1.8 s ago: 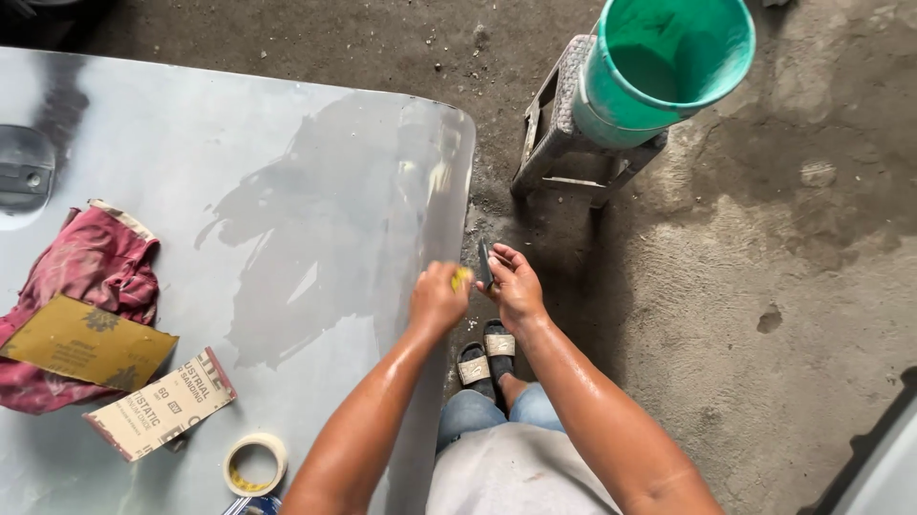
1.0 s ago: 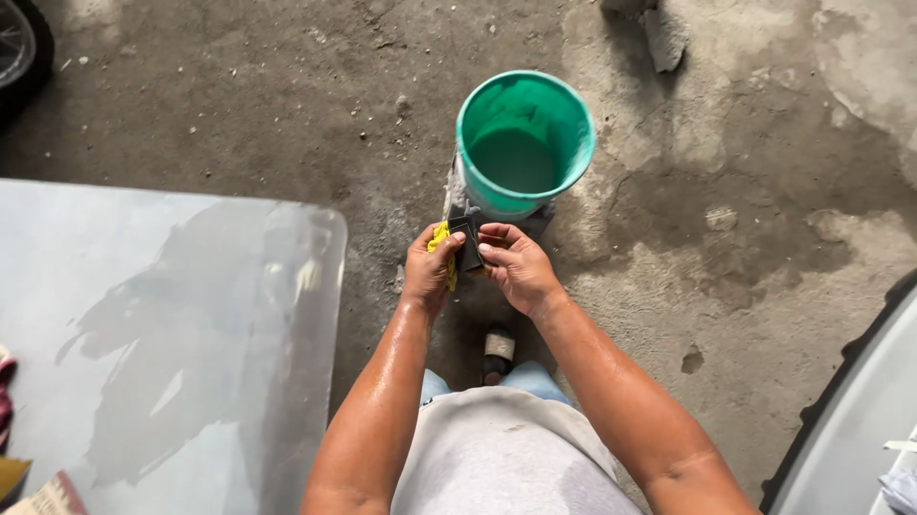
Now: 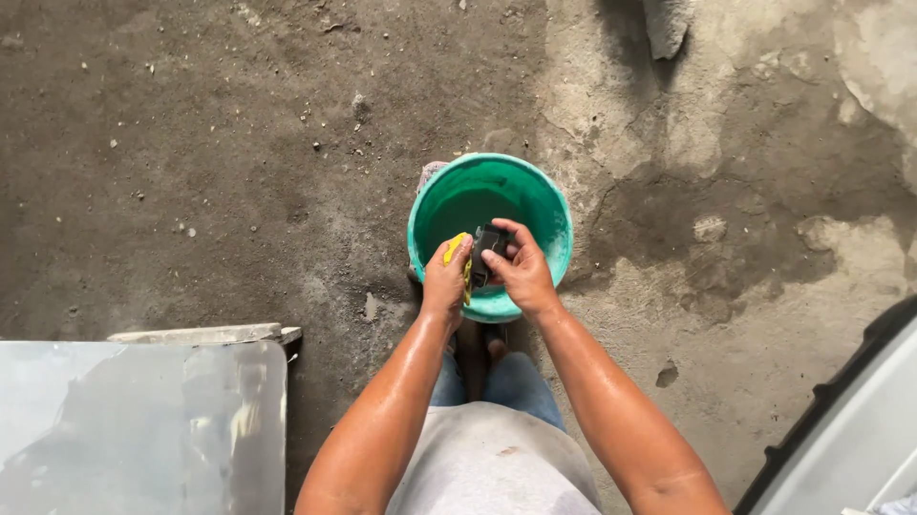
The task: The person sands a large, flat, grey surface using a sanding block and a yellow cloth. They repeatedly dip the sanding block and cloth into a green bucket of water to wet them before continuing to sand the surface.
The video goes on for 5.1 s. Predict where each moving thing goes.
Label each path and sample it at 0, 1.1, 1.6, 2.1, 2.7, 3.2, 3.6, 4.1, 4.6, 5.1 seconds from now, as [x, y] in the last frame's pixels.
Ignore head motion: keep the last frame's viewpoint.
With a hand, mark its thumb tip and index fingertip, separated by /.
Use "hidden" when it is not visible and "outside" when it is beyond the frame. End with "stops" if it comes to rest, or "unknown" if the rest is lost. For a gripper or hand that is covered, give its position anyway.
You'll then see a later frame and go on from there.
black sanding block: [489, 250] hidden [505, 197] [526, 236] [514, 257] [543, 270] [548, 253] [571, 229] [465, 263] [318, 370]
yellow and grey cloth: [460, 260] hidden [469, 221] [502, 231] [501, 289] [530, 306] [525, 289] [512, 253] [327, 295] [215, 429]
left hand: [466, 240]/[473, 238] [469, 223]/[459, 223] [445, 213]/[448, 204] [502, 237]/[499, 231] [472, 255]/[492, 246] [537, 280]/[531, 277] [524, 262]/[521, 256] [521, 223]/[511, 226] [353, 280]/[331, 285] [236, 440]/[216, 425]
right hand: [486, 254]/[494, 222] [484, 221]/[484, 217] [500, 198]/[508, 190] [518, 226]/[517, 227] [510, 265]/[507, 252] [549, 264]/[538, 262] [544, 253]/[546, 241] [577, 217]/[568, 214] [464, 257]/[462, 249] [314, 356]/[309, 363]

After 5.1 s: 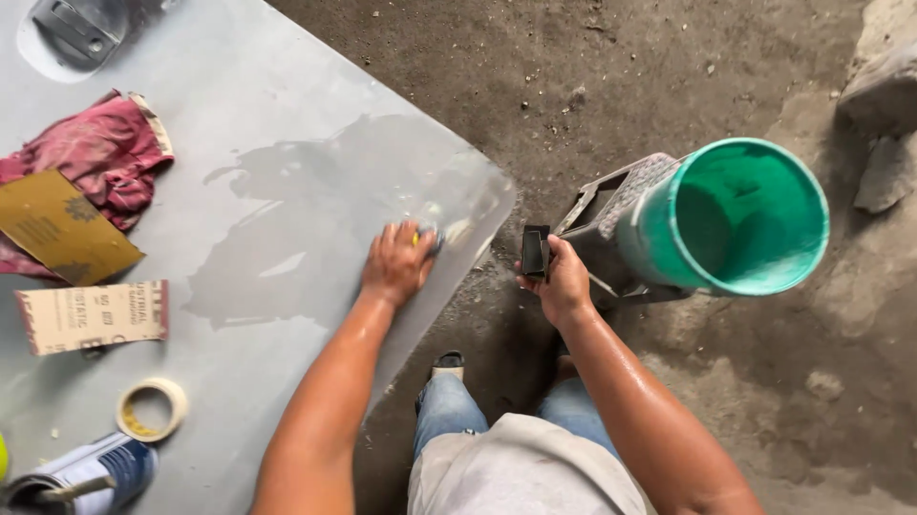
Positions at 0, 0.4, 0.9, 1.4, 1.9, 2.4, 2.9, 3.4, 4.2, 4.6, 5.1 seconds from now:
black sanding block: [534, 250] [492, 265] [497, 271] [473, 275] [471, 259] [415, 253] [445, 206] [419, 234] [385, 254] [463, 170] [469, 156]
yellow and grey cloth: [426, 240] [410, 223] [458, 183] [427, 220] [371, 268] [350, 198] [370, 183] [372, 182] [371, 183] [371, 211] [371, 212]
left hand: [428, 261]/[431, 238] [399, 232]/[412, 222] [449, 185]/[463, 178] [417, 230]/[431, 223] [368, 279]/[375, 266] [361, 204]/[353, 190] [381, 188]/[374, 175] [383, 186]/[376, 173] [381, 189]/[374, 175] [381, 215]/[373, 203] [379, 215]/[367, 212]
right hand: [548, 236]/[528, 242] [501, 262]/[496, 253] [502, 270]/[498, 261] [480, 278]/[479, 272] [475, 261]/[486, 256] [415, 261]/[418, 249] [443, 219]/[450, 209] [428, 253]/[422, 239] [395, 275]/[387, 262] [462, 182]/[468, 174] [466, 167]/[472, 157]

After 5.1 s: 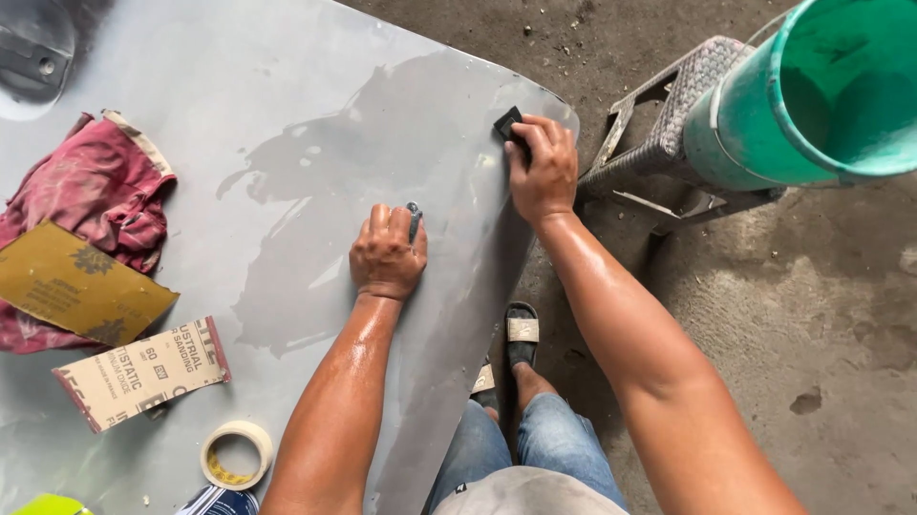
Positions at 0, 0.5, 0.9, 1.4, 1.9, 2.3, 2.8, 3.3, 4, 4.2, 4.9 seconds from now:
black sanding block: [512, 129] [471, 208] [422, 365] [437, 301] [499, 257] [549, 201] [533, 248] [492, 319] [539, 222] [541, 217] [480, 290]
right hand: [510, 142]/[516, 129] [490, 221]/[480, 216] [448, 351]/[436, 345] [462, 318]/[445, 309] [497, 274]/[498, 266] [539, 208]/[552, 197] [520, 257]/[532, 247] [482, 331]/[495, 315] [530, 230]/[539, 218] [530, 224]/[542, 212] [473, 303]/[482, 289]

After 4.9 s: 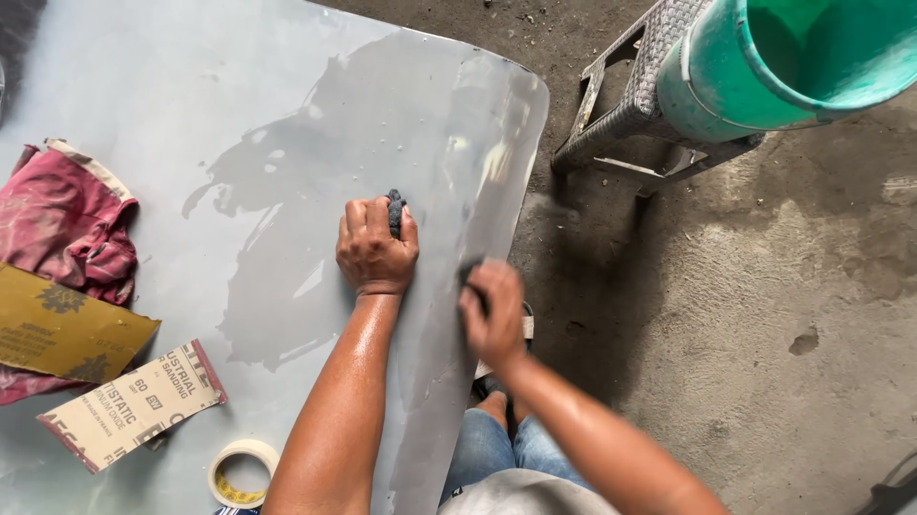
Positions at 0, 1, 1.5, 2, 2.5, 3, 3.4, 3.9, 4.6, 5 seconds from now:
black sanding block: [471, 279] [514, 162] [519, 161] [486, 205] [440, 246] [434, 304] [464, 222] [480, 267] [519, 285] [508, 305]
yellow and grey cloth: [394, 213] [400, 215] [398, 216] [396, 214] [397, 214] [399, 211] [406, 207] [504, 106] [399, 307] [415, 316]
left hand: [402, 211]/[387, 206] [407, 215]/[392, 208] [406, 216]/[391, 209] [403, 215]/[389, 207] [406, 214]/[389, 207] [406, 211]/[390, 203] [417, 203]/[396, 194] [502, 102]/[495, 94] [452, 327]/[450, 324] [473, 233]/[473, 233]
right hand: [465, 293]/[473, 278] [509, 173]/[516, 158] [511, 179]/[520, 163] [488, 219]/[489, 203] [459, 268]/[445, 254] [466, 321]/[442, 310] [471, 247]/[467, 229] [476, 284]/[481, 263] [508, 290]/[517, 278] [497, 312]/[506, 299]

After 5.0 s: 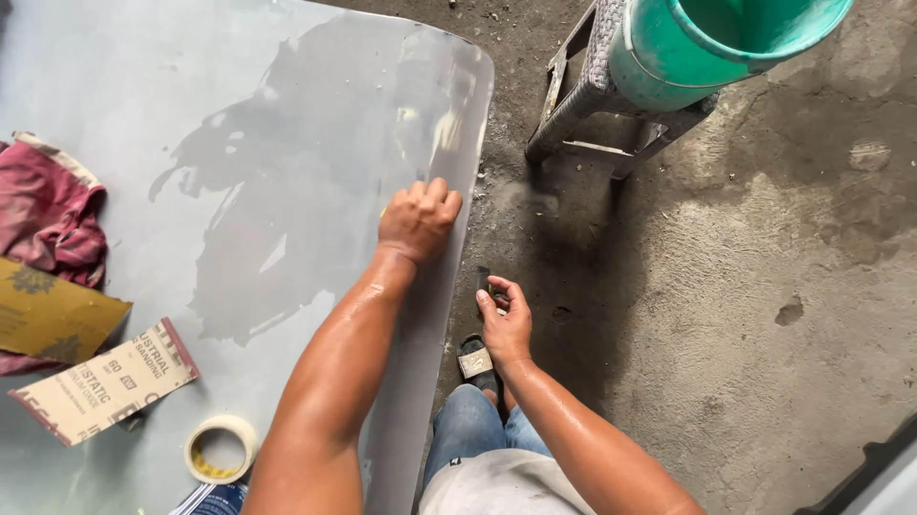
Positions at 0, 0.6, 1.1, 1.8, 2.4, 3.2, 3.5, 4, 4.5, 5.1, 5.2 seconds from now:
black sanding block: [489, 286] [471, 280] [454, 338] [474, 475] [636, 387] [673, 207] [743, 153] [843, 67] [813, 97] [838, 91] [860, 86]
yellow and grey cloth: [400, 294] [428, 287] [452, 324] [438, 363] [521, 328] [557, 226] [587, 187] [676, 120] [672, 130] [676, 141] [691, 130]
left hand: [444, 216]/[444, 216] [430, 312]/[417, 307] [447, 351]/[456, 340] [461, 487]/[460, 477] [630, 416]/[623, 394] [659, 234]/[655, 213] [692, 156]/[675, 135] [799, 73]/[810, 16] [820, 91]/[794, 62] [832, 61]/[857, 46] [850, 63]/[887, 44]
right hand: [478, 293]/[486, 281] [457, 286]/[480, 275] [445, 358]/[458, 328] [477, 509]/[466, 453] [643, 398]/[643, 355] [683, 198]/[683, 179] [750, 142]/[754, 126] [850, 56]/[855, 41] [809, 92]/[809, 82] [838, 97]/[838, 77] [854, 96]/[854, 74]

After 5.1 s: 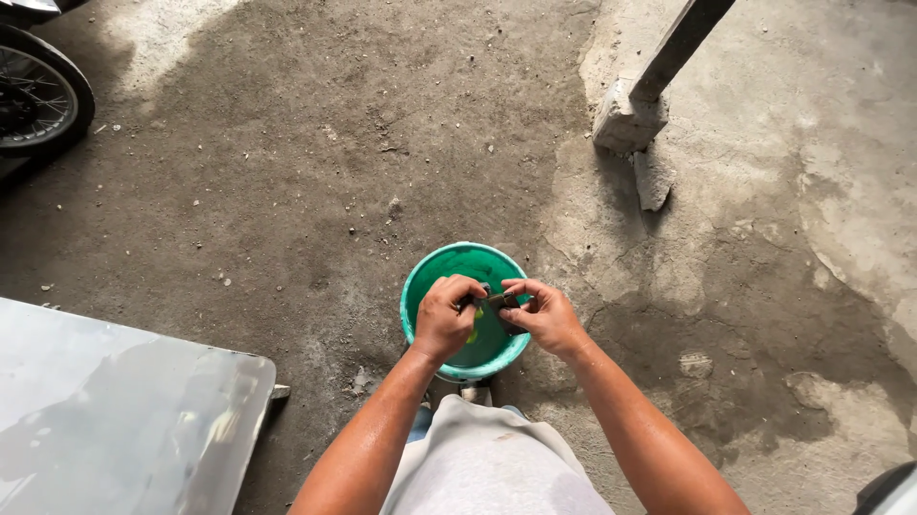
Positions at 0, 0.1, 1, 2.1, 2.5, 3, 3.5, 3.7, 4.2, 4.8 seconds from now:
black sanding block: [506, 308] [507, 310] [504, 295] [479, 284] [451, 272] [434, 245] [404, 258] [407, 263] [266, 323] [133, 508]
yellow and grey cloth: [477, 312] [483, 305] [482, 285] [460, 269] [460, 269] [463, 268] [466, 267] [426, 249] [270, 294] [78, 468]
left hand: [468, 302]/[479, 294] [470, 307]/[484, 298] [465, 282]/[469, 272] [451, 292]/[449, 275] [457, 279]/[436, 259] [441, 250]/[428, 244] [412, 255]/[405, 258] [414, 257]/[409, 262] [264, 317]/[266, 321] [141, 492]/[127, 514]
right hand: [506, 313]/[506, 298] [504, 316]/[502, 302] [497, 301]/[494, 283] [478, 277]/[483, 271] [450, 274]/[460, 272] [461, 256]/[466, 252] [470, 271]/[469, 261] [431, 249]/[431, 235] [253, 276]/[258, 282] [132, 474]/[85, 476]

